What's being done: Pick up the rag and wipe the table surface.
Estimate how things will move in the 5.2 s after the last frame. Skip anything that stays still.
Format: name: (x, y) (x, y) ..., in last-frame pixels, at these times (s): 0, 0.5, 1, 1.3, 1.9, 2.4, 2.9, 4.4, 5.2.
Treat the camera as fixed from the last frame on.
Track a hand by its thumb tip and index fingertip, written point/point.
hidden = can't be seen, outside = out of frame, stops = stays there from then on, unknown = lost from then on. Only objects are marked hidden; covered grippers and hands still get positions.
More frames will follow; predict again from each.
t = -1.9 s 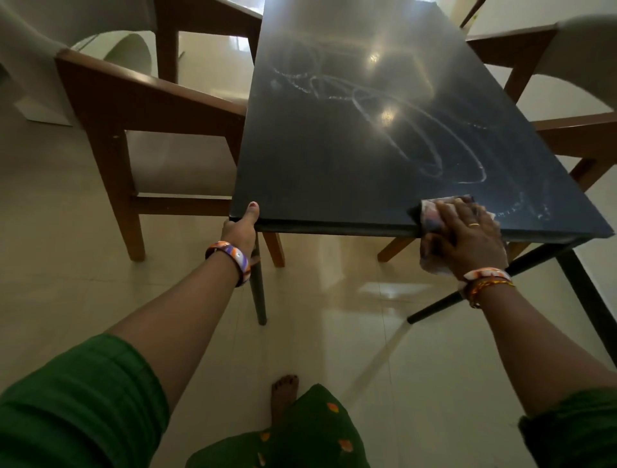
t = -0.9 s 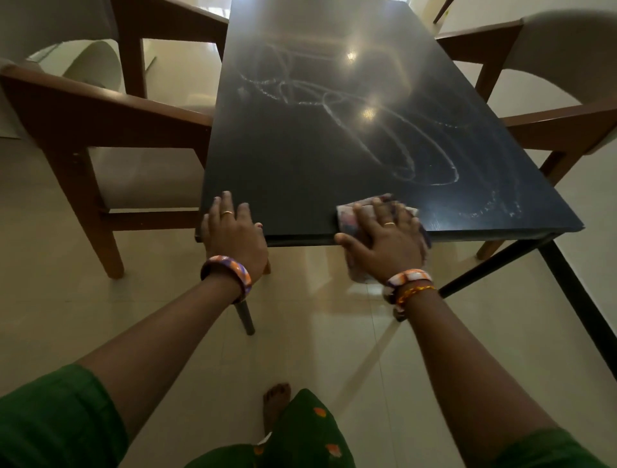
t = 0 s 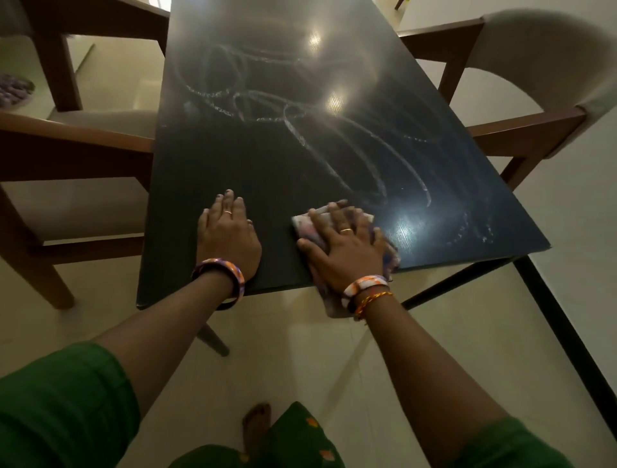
purple and white patterned rag: (343, 251) (320, 245) (358, 232) (397, 219) (375, 208) (308, 211) (380, 199) (303, 202) (309, 193)
right hand: (318, 234)/(329, 203) (278, 232)/(285, 200) (313, 212)/(329, 189) (363, 192)/(376, 175) (340, 187)/(350, 168) (272, 194)/(278, 170) (351, 178)/(364, 162) (264, 188)/(268, 165) (282, 178)/(283, 156)

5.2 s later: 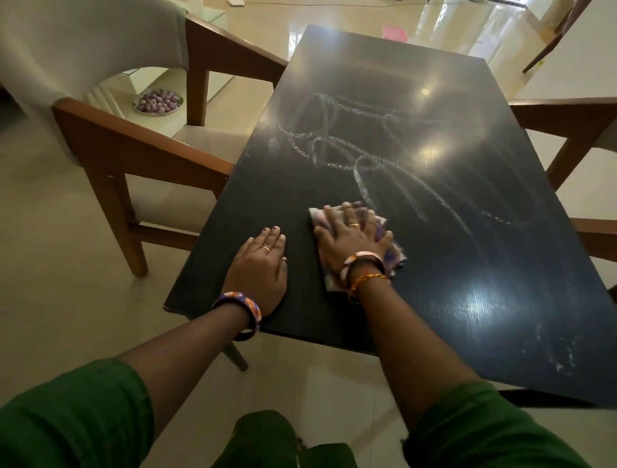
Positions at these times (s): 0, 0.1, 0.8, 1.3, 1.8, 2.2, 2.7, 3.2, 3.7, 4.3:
purple and white patterned rag: (355, 246) (416, 246) (427, 234) (336, 217) (296, 210) (414, 222) (394, 219) (293, 204) (321, 203) (358, 202)
left hand: (286, 251)/(282, 225) (286, 251)/(284, 225) (258, 223)/(258, 207) (223, 169)/(224, 195) (226, 167)/(230, 195) (228, 166)/(228, 190) (227, 168)/(232, 196) (228, 167)/(233, 199) stops
right hand: (331, 224)/(340, 204) (380, 222)/(392, 205) (396, 207)/(412, 196) (306, 195)/(318, 177) (271, 190)/(282, 171) (383, 192)/(402, 184) (369, 189)/(383, 179) (276, 183)/(284, 166) (292, 180)/(304, 162) (332, 177)/(348, 165)

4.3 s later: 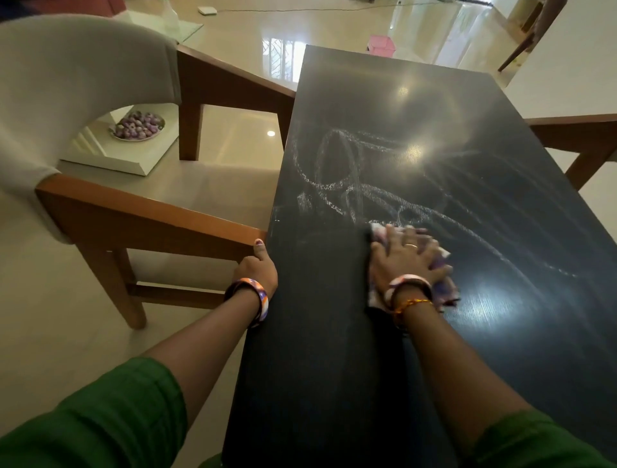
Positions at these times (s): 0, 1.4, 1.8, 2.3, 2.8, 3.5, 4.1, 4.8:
purple and white patterned rag: (411, 267) (418, 283) (291, 228) (292, 240) (282, 310) outside outside outside
left hand: (258, 240)/(269, 273) (256, 244)/(270, 274) (266, 284)/(280, 287) (263, 292)/(277, 295) (244, 343)/(262, 346) (326, 444)/(298, 407) (483, 458)/(444, 425) (495, 450)/(469, 447)
right hand: (378, 240)/(391, 222) (386, 256)/(399, 234) (254, 220)/(262, 192) (254, 228)/(265, 194) (237, 302)/(247, 258) outside/(438, 435) outside/(546, 449) outside/(576, 411)

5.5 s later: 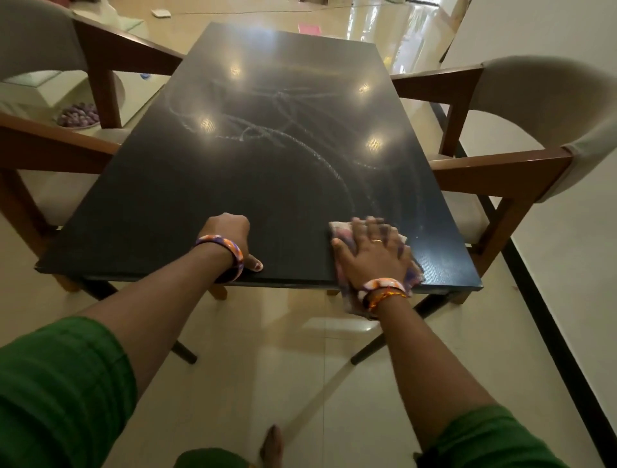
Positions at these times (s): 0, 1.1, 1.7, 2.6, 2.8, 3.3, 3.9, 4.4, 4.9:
purple and white patterned rag: (374, 263) (329, 255) (327, 245) (429, 203) (442, 228) (440, 217) (440, 226) (421, 214) (399, 207)
left hand: (260, 261)/(239, 244) (252, 245)/(246, 230) (249, 248)/(243, 232) (336, 215)/(309, 203) (334, 212)/(307, 202) stops
right hand: (350, 240)/(368, 217) (291, 241)/(303, 213) (289, 233)/(297, 206) (400, 192)/(399, 172) (417, 214)/(415, 190) (417, 201)/(413, 180) (412, 218)/(405, 192) (399, 214)/(381, 192) (372, 208)/(355, 188)

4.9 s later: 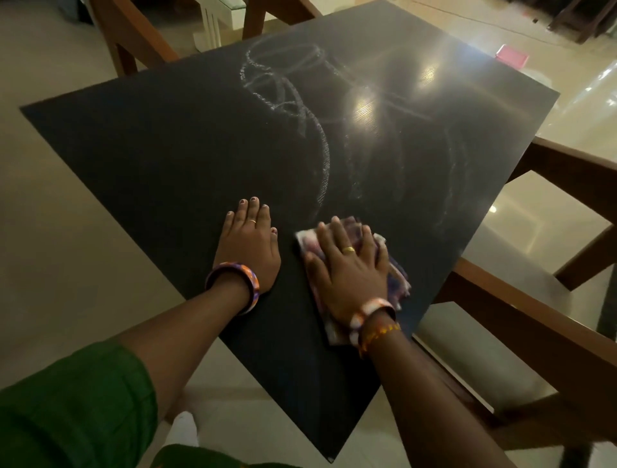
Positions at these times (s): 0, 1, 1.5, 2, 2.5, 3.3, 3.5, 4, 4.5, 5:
purple and white patterned rag: (351, 277) (334, 233) (383, 254) (381, 222) (306, 193) (338, 197) (405, 233) (349, 224) (327, 266) (418, 258)
left hand: (270, 224)/(261, 196) (215, 168)/(218, 147) (221, 151)/(214, 128) (222, 149)/(216, 125) (221, 149)/(215, 126) (217, 142)/(214, 124) (218, 142)/(214, 124) (217, 147)/(213, 128) (218, 150)/(214, 131) (299, 207)/(284, 178)
right hand: (312, 252)/(321, 219) (307, 198)/(334, 183) (360, 209)/(389, 203) (363, 184)/(389, 179) (289, 164)/(312, 150) (321, 169)/(347, 158) (385, 193)/(413, 192) (320, 196)/(341, 179) (302, 240)/(318, 216) (390, 227)/(404, 205)

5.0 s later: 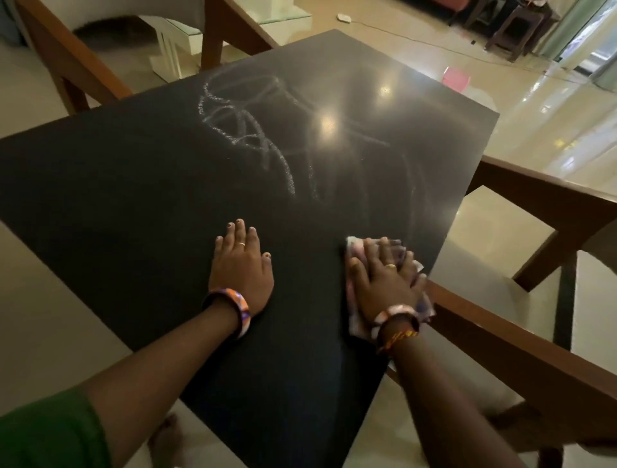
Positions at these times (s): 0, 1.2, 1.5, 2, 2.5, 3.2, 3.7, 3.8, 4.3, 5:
purple and white patterned rag: (387, 288) (413, 264) (389, 309) (385, 311) (410, 277) (410, 277) (421, 239) (405, 250) (403, 240) (367, 240)
left hand: (265, 246)/(247, 217) (289, 239)/(254, 220) (291, 240)/(255, 221) (289, 240)/(255, 220) (287, 239)/(253, 219) (284, 240)/(250, 221) (284, 233)/(250, 219) stops
right hand: (357, 259)/(369, 235) (393, 238)/(401, 217) (371, 277)/(375, 248) (354, 293)/(361, 257) (385, 254)/(393, 229) (384, 265)/(374, 237) (393, 224)/(386, 204) (382, 236)/(370, 215) (365, 240)/(362, 208) (337, 245)/(325, 214)

